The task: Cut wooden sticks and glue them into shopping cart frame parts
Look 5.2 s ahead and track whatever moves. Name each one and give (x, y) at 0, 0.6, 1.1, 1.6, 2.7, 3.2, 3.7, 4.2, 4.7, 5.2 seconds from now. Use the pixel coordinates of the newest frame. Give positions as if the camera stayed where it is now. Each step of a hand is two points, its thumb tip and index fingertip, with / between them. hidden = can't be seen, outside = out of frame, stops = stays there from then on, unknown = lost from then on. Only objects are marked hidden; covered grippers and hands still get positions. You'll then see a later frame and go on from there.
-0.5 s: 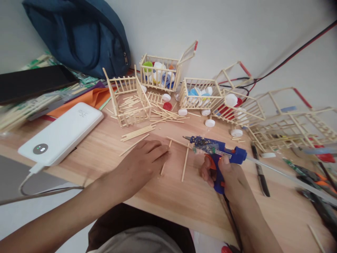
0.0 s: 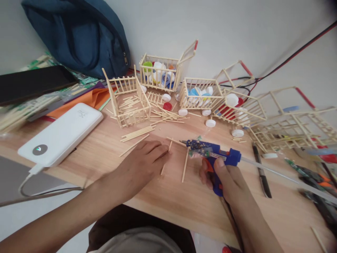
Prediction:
blue hot glue gun: (213, 153) (218, 150) (214, 151) (207, 156) (206, 157) (206, 157) (205, 157) (206, 157) (212, 156) (252, 158)
right hand: (214, 158)/(200, 166) (220, 153)/(202, 158) (215, 158)/(206, 176) (203, 162)/(200, 180) (202, 163)/(204, 185) (201, 163)/(206, 184) (200, 164)/(204, 182) (200, 164)/(204, 181) (210, 163)/(209, 184) (237, 166)/(230, 167)

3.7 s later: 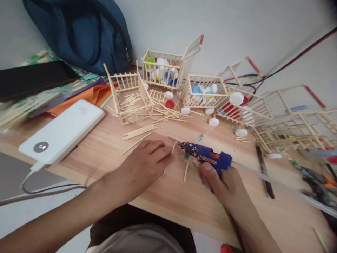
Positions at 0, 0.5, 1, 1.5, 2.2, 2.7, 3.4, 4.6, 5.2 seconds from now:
blue hot glue gun: (209, 157) (209, 157) (216, 156) (258, 158) (250, 171) (258, 177) stops
small wooden stick frame: (176, 144) (177, 144) (179, 144) (183, 146) (182, 147) (184, 146) (182, 143) (182, 145) (184, 145)
right hand: (204, 163)/(207, 182) (204, 164)/(207, 181) (213, 162)/(211, 184) (243, 167)/(234, 167) (258, 186)/(258, 173) (197, 143)/(194, 145) (189, 144)/(188, 145) (188, 144)/(188, 144) (205, 160)/(202, 158)

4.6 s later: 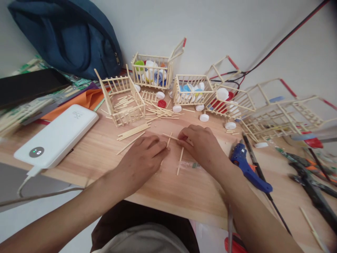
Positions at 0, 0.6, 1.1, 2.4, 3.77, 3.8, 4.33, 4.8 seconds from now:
right hand: (181, 140)/(181, 141) (196, 153)/(194, 152) (189, 144)/(190, 147) (193, 143)/(190, 141) (182, 146)/(176, 139) (183, 146)/(177, 139) (189, 152)/(181, 140) (180, 142)/(173, 137)

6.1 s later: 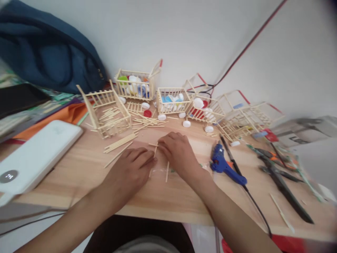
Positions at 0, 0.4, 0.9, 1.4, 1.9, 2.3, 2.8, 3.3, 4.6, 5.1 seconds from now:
small wooden stick frame: (156, 147) (155, 148) (155, 148) (161, 150) (162, 149) (162, 150) (156, 148) (156, 147) (161, 150) (163, 151)
clear and green plastic wrapper: (172, 170) (172, 170) (172, 170) (172, 170) (172, 170) (172, 170) (172, 170) (172, 170) (172, 170) (190, 199)
right hand: (161, 146)/(159, 145) (160, 146)/(158, 145) (160, 146)/(158, 147) (180, 141)/(178, 142) (176, 151)/(175, 151) (175, 151)/(174, 152) (165, 157)/(157, 148) (166, 159)/(157, 149) (184, 158)/(175, 150) (203, 189)/(200, 193)

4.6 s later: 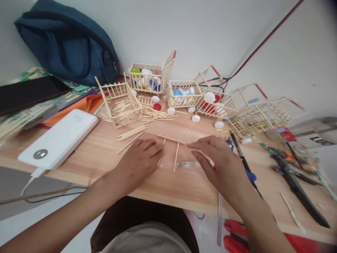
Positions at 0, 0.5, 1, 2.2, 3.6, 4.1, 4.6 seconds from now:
clear and green plastic wrapper: (186, 164) (200, 183) outside hidden hidden hidden hidden
bunch of empty plastic wrappers: (325, 186) (325, 186) (325, 186) (336, 186) hidden hidden hidden
right hand: (195, 149)/(187, 142) (214, 179)/(211, 183) outside (322, 180)/(327, 176) unknown

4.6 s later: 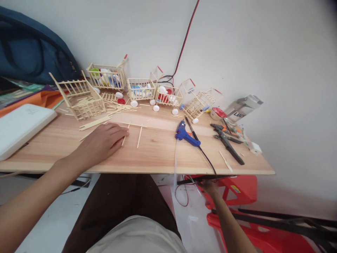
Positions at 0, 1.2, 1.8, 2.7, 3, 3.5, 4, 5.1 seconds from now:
blue hot glue gun: (184, 134) (184, 134) (184, 134) (184, 134) (184, 134) (184, 134) (185, 136) (205, 120)
wooden stick: (85, 137) (85, 137) (85, 137) (85, 137) (94, 126) (97, 134) (127, 130) (129, 131)
left hand: (124, 141)/(129, 136) (123, 142)/(129, 137) (122, 143)/(129, 138) (120, 140)/(128, 134) (91, 131)/(96, 131) (77, 138)/(84, 141) (115, 131)/(117, 133) (117, 131)/(121, 133)
right hand: (193, 183)/(194, 181) (141, 131)/(131, 126) (145, 129)/(136, 122) (141, 131)/(130, 127) (151, 128)/(144, 121) (170, 141)/(165, 137) (191, 143)/(193, 139) (202, 128)/(197, 136)

